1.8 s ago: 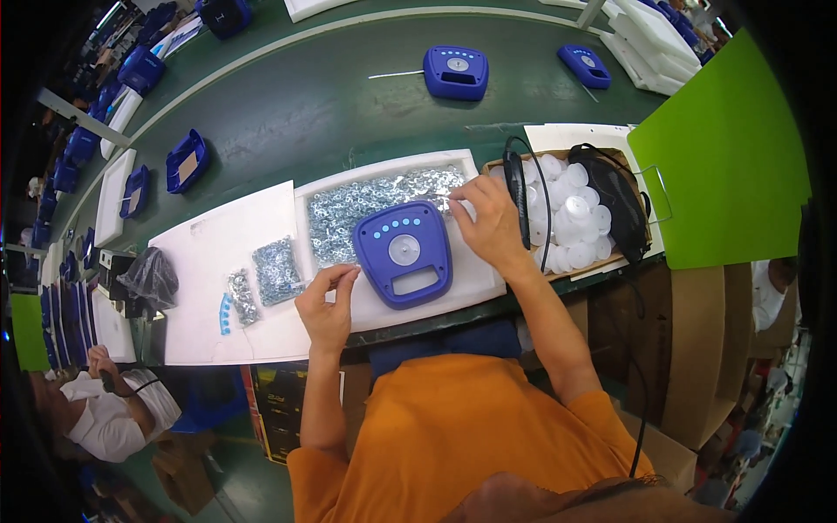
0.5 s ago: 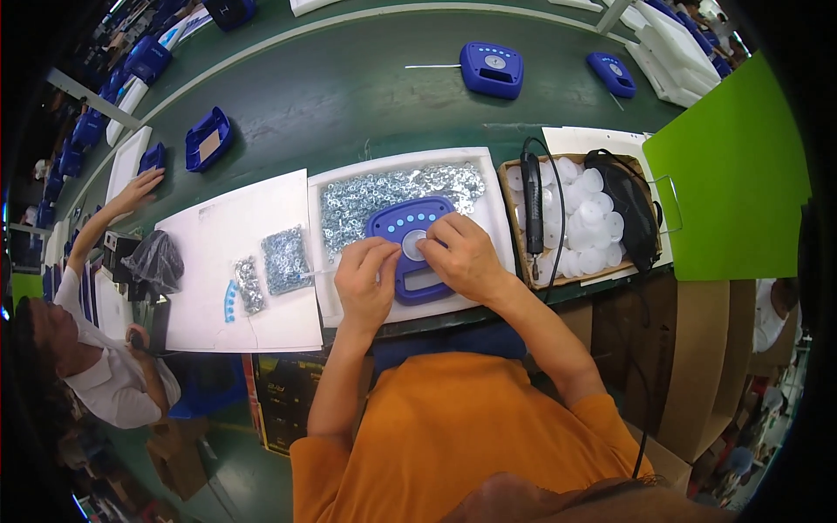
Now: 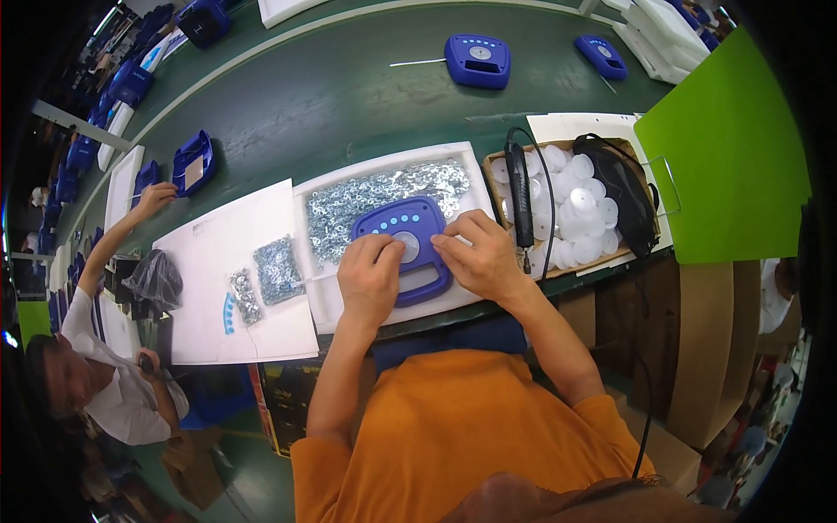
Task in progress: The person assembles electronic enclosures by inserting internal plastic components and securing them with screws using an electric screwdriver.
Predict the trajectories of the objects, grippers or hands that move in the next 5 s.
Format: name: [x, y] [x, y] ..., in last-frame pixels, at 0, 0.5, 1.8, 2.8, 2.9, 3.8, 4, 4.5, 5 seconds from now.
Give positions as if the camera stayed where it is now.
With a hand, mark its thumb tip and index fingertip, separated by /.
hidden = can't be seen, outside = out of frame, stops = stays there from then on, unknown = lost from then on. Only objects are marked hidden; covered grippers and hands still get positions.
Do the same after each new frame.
black electric screwdriver: [519, 196] [519, 196] [519, 196] [553, 182] [576, 180] [417, 224] [412, 226] [410, 221] [526, 161]
left hand: [398, 252]/[401, 247] [391, 263]/[393, 252] [398, 273]/[394, 254] [401, 266]/[399, 253] [401, 266]/[400, 254] [408, 268]/[404, 255] [410, 267]/[405, 254] [408, 268]/[406, 253] [403, 266]/[402, 253]
right hand: [443, 248]/[438, 240] [439, 260]/[438, 251] [415, 292]/[412, 266] [547, 184]/[555, 175] [576, 178]/[573, 165] [384, 234]/[405, 201] [381, 237]/[399, 205] [375, 245]/[387, 220] [527, 152]/[526, 126]

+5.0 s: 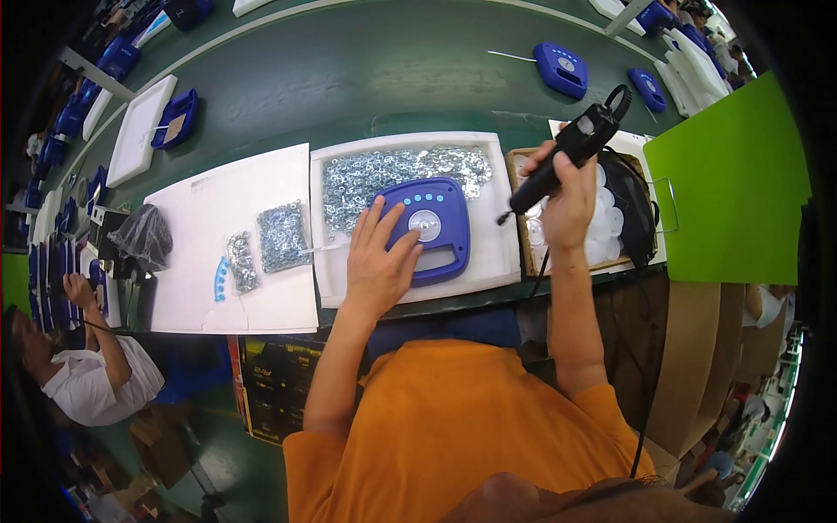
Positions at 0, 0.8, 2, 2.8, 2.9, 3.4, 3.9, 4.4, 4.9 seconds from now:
blue plastic enclosure panel: [422, 231] [424, 224] [439, 38] stops
blue plastic enclosure panel: [175, 120] [175, 120] [175, 120] [232, 199] [242, 210] [296, 270] [410, 228] [421, 231] [418, 231]
black electric screwdriver: [562, 160] [535, 175] [539, 187] stops
left hand: [416, 246]/[418, 233] [414, 281]/[405, 269] [254, 114]/[242, 100] [182, 118]/[165, 112] [175, 139]/[165, 130] [266, 229]/[277, 207] [294, 220]/[337, 219] [342, 245]/[345, 237] [341, 217]/[348, 211]
right hand: [561, 151]/[560, 128] [526, 184]/[541, 172] [451, 258]/[453, 256] [420, 253]/[427, 250] [423, 251]/[428, 247] [367, 294]/[371, 249] [466, 234]/[466, 209] [453, 227]/[463, 226] [578, 197]/[569, 199]

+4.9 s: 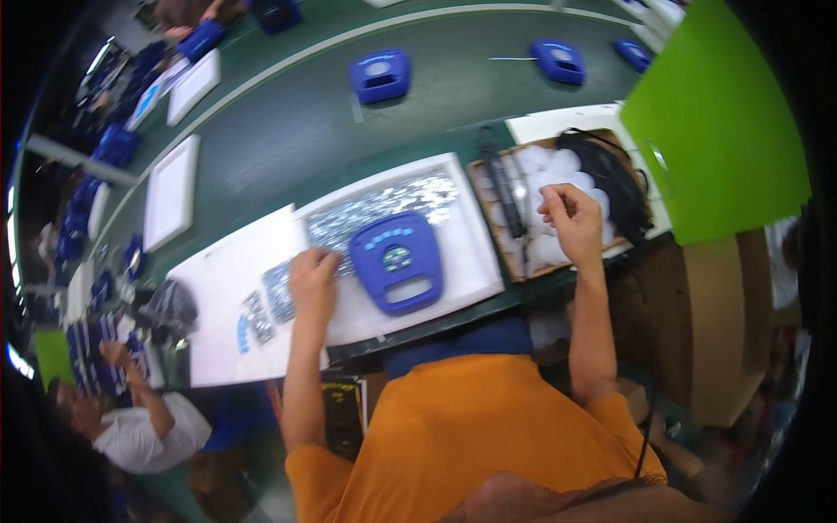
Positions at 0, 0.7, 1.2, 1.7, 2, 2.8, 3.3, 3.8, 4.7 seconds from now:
translucent white plastic disc: hidden [556, 249] [573, 236] [406, 258] [392, 261] stops
left hand: [331, 264]/[336, 257] [322, 260]/[323, 255] [314, 272]/[314, 268] [350, 279]/[348, 275] [352, 280]/[350, 276] [344, 285]/[343, 282] [366, 271]/[365, 266] [380, 264]/[381, 261] [394, 277]/[393, 261]
right hand: [545, 190]/[538, 194] [547, 255]/[558, 251] [570, 231]/[573, 230] [421, 273]/[421, 267] [408, 275]/[405, 270] [448, 218]/[451, 215] [408, 258]/[410, 254] [412, 270]/[400, 261] [427, 269]/[424, 259]

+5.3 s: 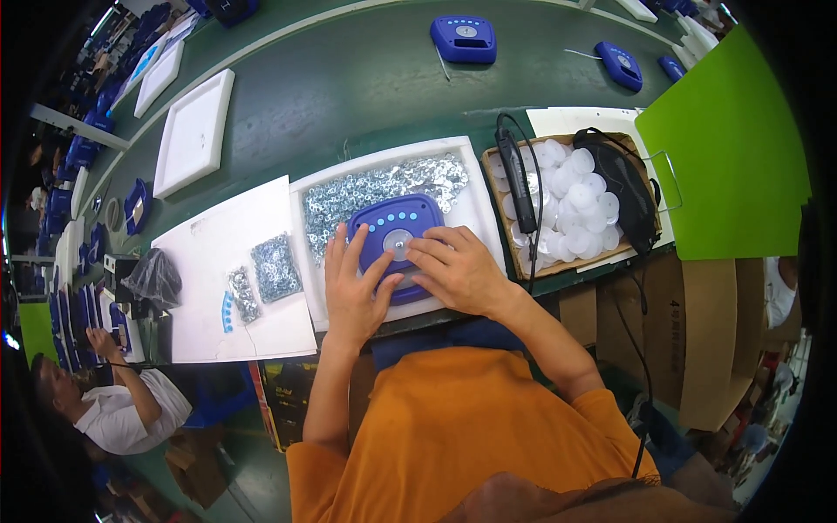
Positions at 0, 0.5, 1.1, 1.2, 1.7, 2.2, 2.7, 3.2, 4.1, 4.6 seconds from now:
black electric screwdriver: [517, 182] [517, 182] [517, 182] [517, 182] [517, 182] [517, 182] [509, 167] [547, 164] [443, 206] [419, 219]
right hand: [417, 281]/[409, 256] [413, 292]/[407, 263] [411, 295]/[408, 264] [411, 295]/[408, 263] [411, 294]/[408, 263] [411, 294]/[408, 264] [479, 194]/[493, 171] [537, 164]/[552, 159] [385, 225]/[408, 193] [368, 249]/[386, 222]

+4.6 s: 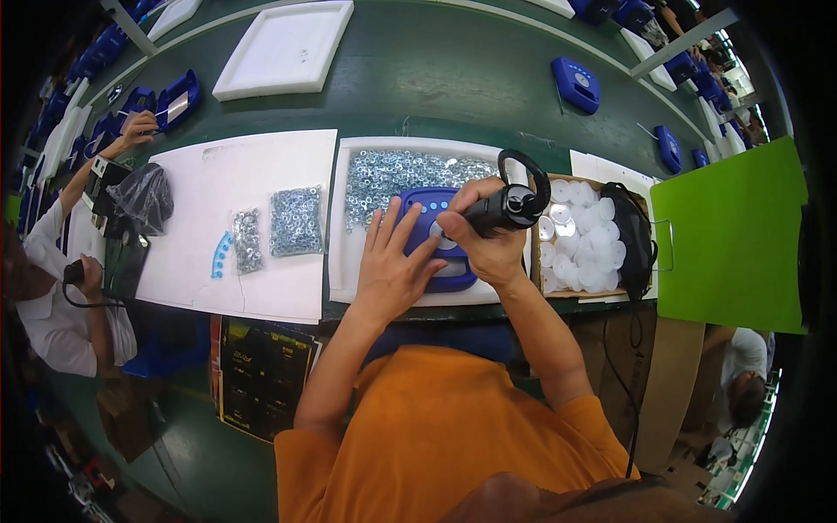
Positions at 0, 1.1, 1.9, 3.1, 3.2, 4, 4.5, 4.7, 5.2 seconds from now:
blue plastic enclosure panel: [435, 239] [446, 237] [458, 232] [501, 56] [532, 71] stops
black electric screwdriver: [497, 212] [589, 185] [550, 196] stops
translucent white plastic disc: [442, 235] [451, 233] [465, 225] [510, 50] [538, 64] stops
left hand: [443, 263]/[435, 241] [431, 257]/[427, 239] [431, 279]/[423, 267] [440, 73]/[437, 55] [417, 70]/[415, 49] [418, 253]/[418, 251] [415, 245]/[411, 241] [401, 254]/[400, 250] [436, 259]/[434, 256]
right hand: [434, 226]/[459, 206] [588, 170]/[588, 162] [521, 208]/[535, 200] [456, 253]/[460, 248] [450, 252]/[454, 247] [436, 249]/[445, 237] [432, 240]/[443, 234] [419, 245]/[428, 239] [454, 247]/[459, 238]

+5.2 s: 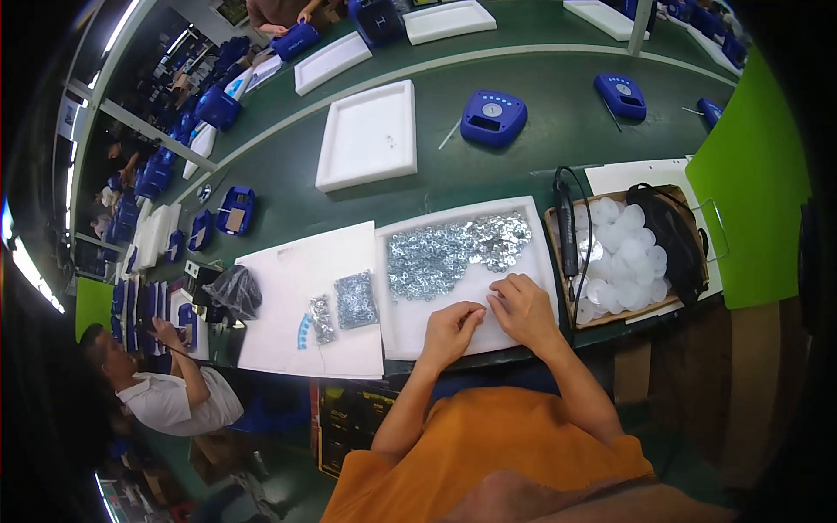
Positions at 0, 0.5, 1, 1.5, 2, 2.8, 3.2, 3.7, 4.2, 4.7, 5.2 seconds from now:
left hand: [481, 312]/[481, 309] [484, 313]/[485, 311] [490, 312]/[489, 309] [491, 305]/[491, 304] [487, 312]/[488, 308] [476, 309]/[477, 308] [471, 306]/[472, 305] [465, 303]/[467, 305] [463, 305]/[463, 301] [458, 302]/[456, 298] [456, 301]/[455, 301]
right hand: [493, 299]/[496, 291] [495, 301]/[498, 292] [502, 298]/[504, 290] [503, 290]/[503, 283] [497, 300]/[500, 292] [487, 299]/[491, 292] [483, 299]/[489, 292] [479, 298]/[485, 290] [476, 294]/[483, 288] [473, 294]/[480, 287] [470, 293]/[477, 286]

